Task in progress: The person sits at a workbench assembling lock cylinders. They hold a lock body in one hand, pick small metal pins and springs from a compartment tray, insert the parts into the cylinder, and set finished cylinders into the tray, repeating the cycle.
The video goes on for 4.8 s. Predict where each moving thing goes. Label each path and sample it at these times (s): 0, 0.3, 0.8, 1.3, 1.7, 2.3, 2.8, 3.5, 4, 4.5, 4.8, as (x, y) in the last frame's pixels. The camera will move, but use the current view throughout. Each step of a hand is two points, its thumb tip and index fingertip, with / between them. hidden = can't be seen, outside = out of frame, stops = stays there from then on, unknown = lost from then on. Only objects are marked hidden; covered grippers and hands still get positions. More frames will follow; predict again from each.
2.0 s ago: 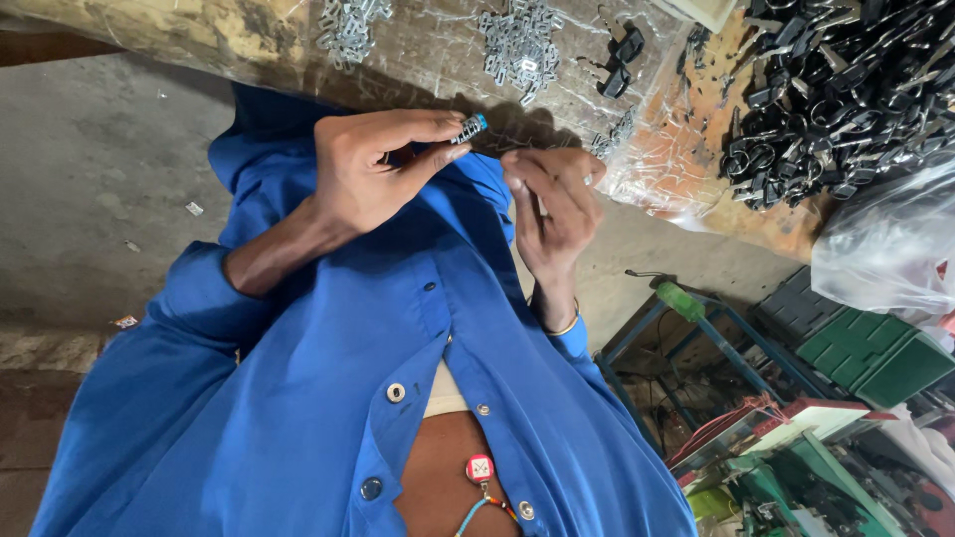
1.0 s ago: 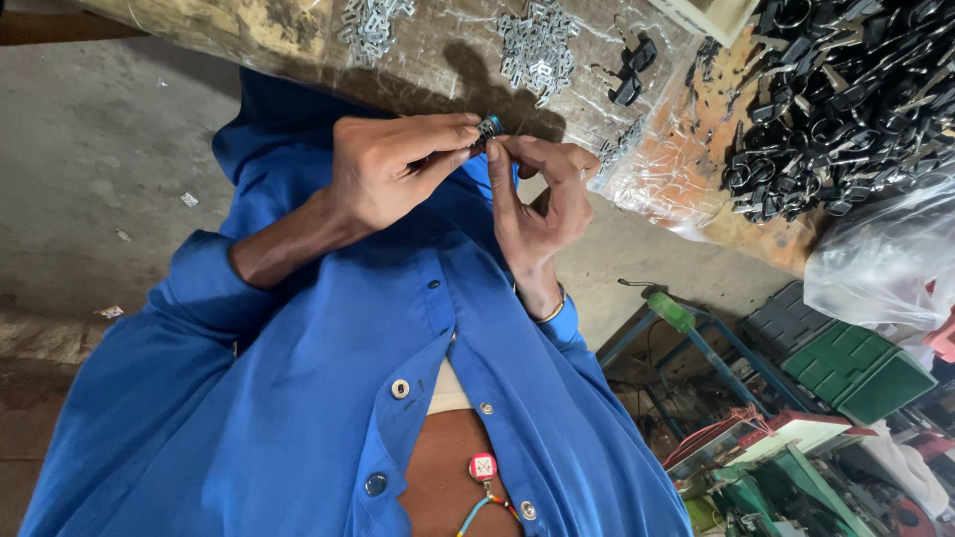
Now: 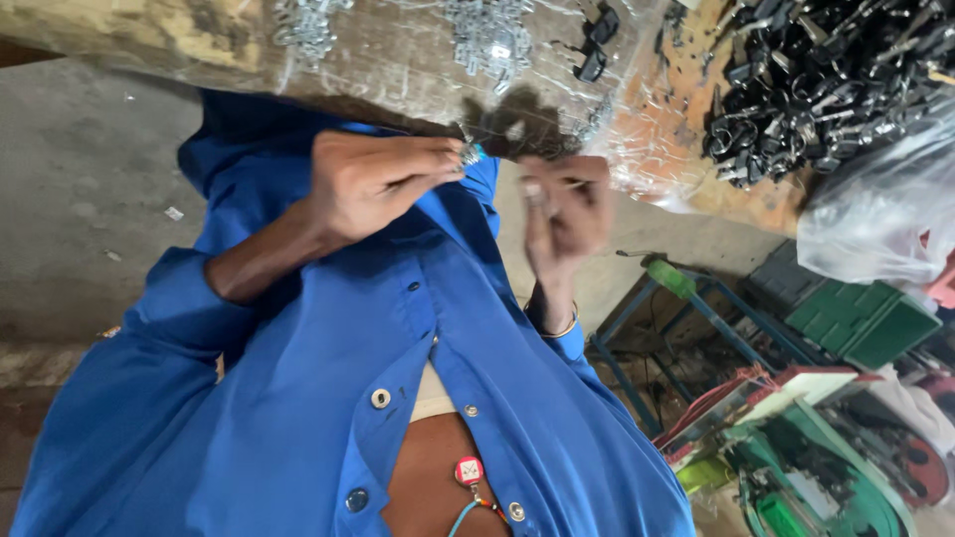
lock cylinder with blue cap: (470, 154) (440, 128) (442, 118) (425, 116) (305, 81) (309, 84) (340, 97) (436, 120) stops
left hand: (450, 173)/(448, 155) (426, 147)/(419, 124) (431, 140)/(421, 115) (401, 137)/(397, 119) (299, 101)/(279, 86) (303, 106)/(281, 92) (333, 120)/(314, 100) (429, 143)/(418, 116) (419, 141)/(421, 125) (423, 143)/(415, 114) (423, 142)/(417, 116)
right hand: (521, 179)/(537, 161) (534, 167)/(554, 157) (470, 142)/(479, 128) (427, 137)/(440, 117) (358, 89)/(385, 28) (358, 30)/(358, 4) (387, 131)/(396, 83) (461, 141)/(469, 130) (441, 144)/(456, 131) (466, 159)/(475, 149) (449, 147)/(452, 129)

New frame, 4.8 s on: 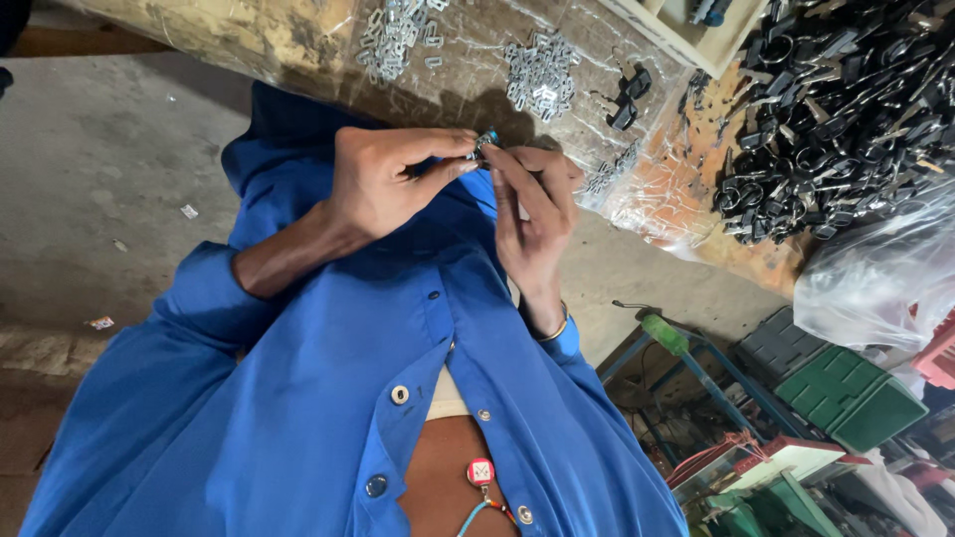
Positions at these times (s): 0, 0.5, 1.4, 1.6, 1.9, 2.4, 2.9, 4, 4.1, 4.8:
lock cylinder with blue cap: (483, 143) (496, 169) (493, 151) (487, 164) (486, 184) hidden hidden hidden hidden hidden
black-headed keys on a ring: (630, 97) (630, 97) (593, 194) (554, 182) (525, 197) hidden hidden hidden hidden hidden
black-headed keys on a ring: hidden hidden hidden hidden hidden hidden hidden (771, 87) (799, 108) (692, 116)
left hand: (468, 163)/(467, 139) (467, 181)/(478, 166) (487, 167)/(504, 140) (477, 168)/(487, 151) (471, 185)/(440, 175) (447, 275)/(452, 251) (489, 210)/(484, 186) unknown
right hand: (490, 170)/(497, 154) (474, 188)/(501, 163) (590, 211)/(602, 195) (542, 192)/(557, 172) (507, 207)/(514, 193) (823, 39)/(867, 7) (751, 133)/(766, 134) (797, 77)/(800, 73) (816, 88)/(826, 78) (659, 80)/(678, 58)

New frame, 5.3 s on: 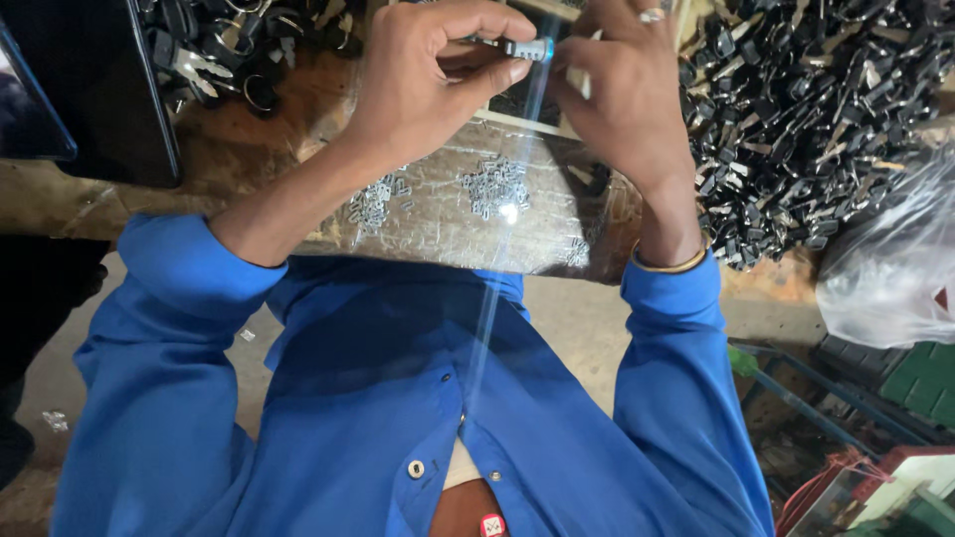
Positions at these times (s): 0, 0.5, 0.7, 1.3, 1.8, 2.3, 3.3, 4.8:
right hand: (561, 90)/(562, 76) (556, 59)/(563, 41) (560, 59)/(565, 42) (542, 57)/(545, 42) (544, 76)/(557, 64) (541, 62)/(540, 53) (554, 54)/(555, 34) (556, 42)/(557, 31)

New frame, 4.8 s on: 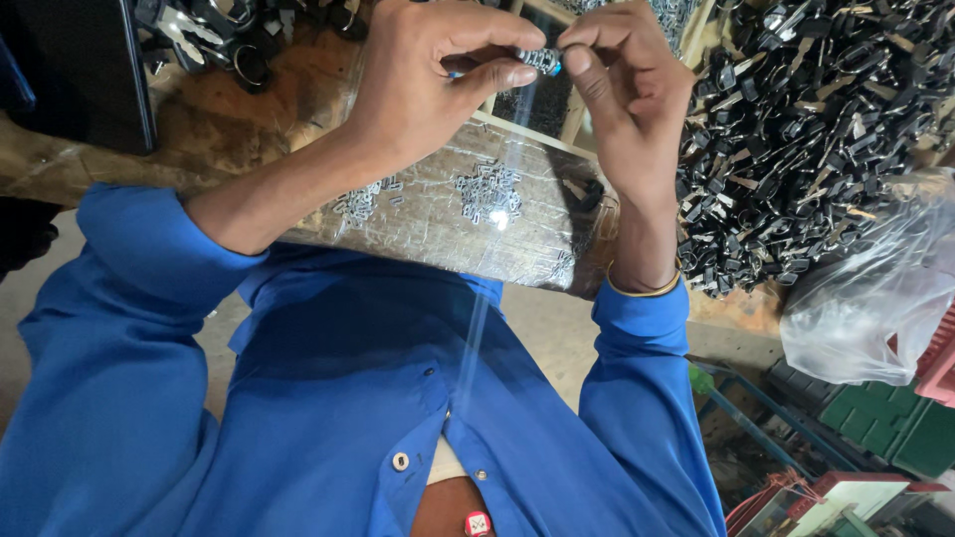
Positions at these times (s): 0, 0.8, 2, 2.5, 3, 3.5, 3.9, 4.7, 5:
lock cylinder with blue cap: (539, 61) (531, 63) (539, 64) (530, 69) (512, 89) (494, 111) (348, 181) (437, 258) (436, 256)
left hand: (532, 73)/(533, 37) (524, 71)/(517, 54) stops
right hand: (569, 55)/(571, 44) (548, 70)/(548, 48) (568, 49)/(576, 40) (546, 79)/(544, 57) (616, 178)/(626, 178) (562, 236)/(577, 212) (388, 271)/(415, 213) (463, 267)/(472, 249) (453, 268)/(466, 261)

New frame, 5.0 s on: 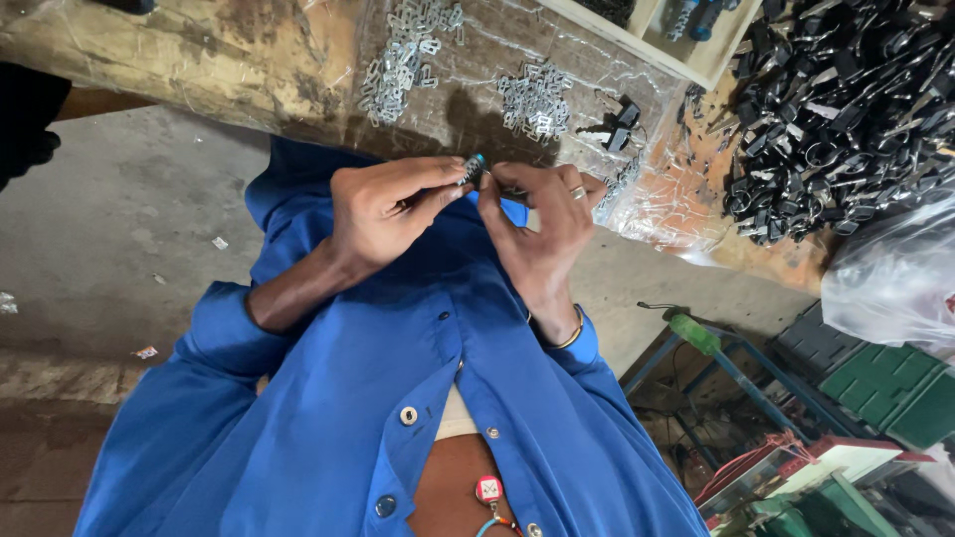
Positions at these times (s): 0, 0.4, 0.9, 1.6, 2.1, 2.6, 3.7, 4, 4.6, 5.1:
lock cylinder with blue cap: (470, 170) (457, 158) (401, 134) (491, 174) (498, 181) (513, 196) (499, 185) stops
left hand: (454, 188)/(453, 165) (439, 180)/(437, 155) (391, 157)/(383, 137) (481, 192)/(476, 170) (482, 203)/(483, 188) (496, 212)/(498, 198) (486, 198)/(482, 178) stops
right hand: (489, 185)/(505, 176) (478, 173)/(498, 154) (431, 148)/(445, 101) (522, 184)/(532, 175) (506, 195)/(519, 195) (518, 210)/(547, 203) (550, 210)/(560, 203) (528, 211)/(555, 193) (529, 198)/(538, 194) (513, 198)/(530, 173)

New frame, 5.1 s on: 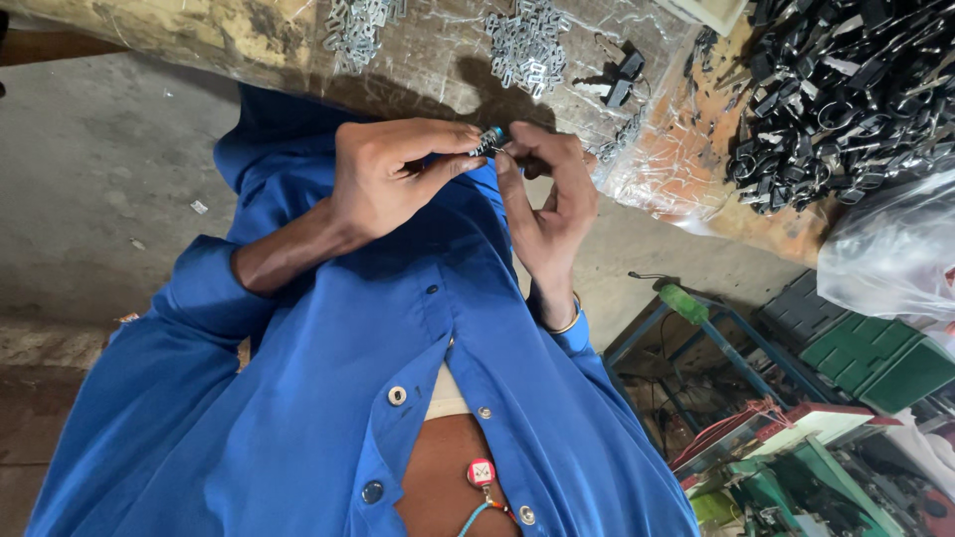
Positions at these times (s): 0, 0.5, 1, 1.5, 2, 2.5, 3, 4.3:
lock cylinder with blue cap: (488, 142) (461, 133) (463, 130) (475, 136) (487, 161) (469, 143) (465, 139) (468, 128)
left hand: (472, 162)/(471, 137) (452, 151)/(444, 124) (451, 152)/(445, 124) (464, 156)/(456, 127) (468, 180)/(468, 166) (456, 159)/(452, 135) (451, 154)/(446, 130) (451, 145)/(449, 123)
right hand: (500, 158)/(519, 129) (494, 141)/(521, 104) (481, 165)/(541, 115) (481, 179)/(488, 172) (490, 183)/(506, 179) (537, 183)/(572, 161) (525, 184)/(530, 180) (483, 148)/(521, 117)

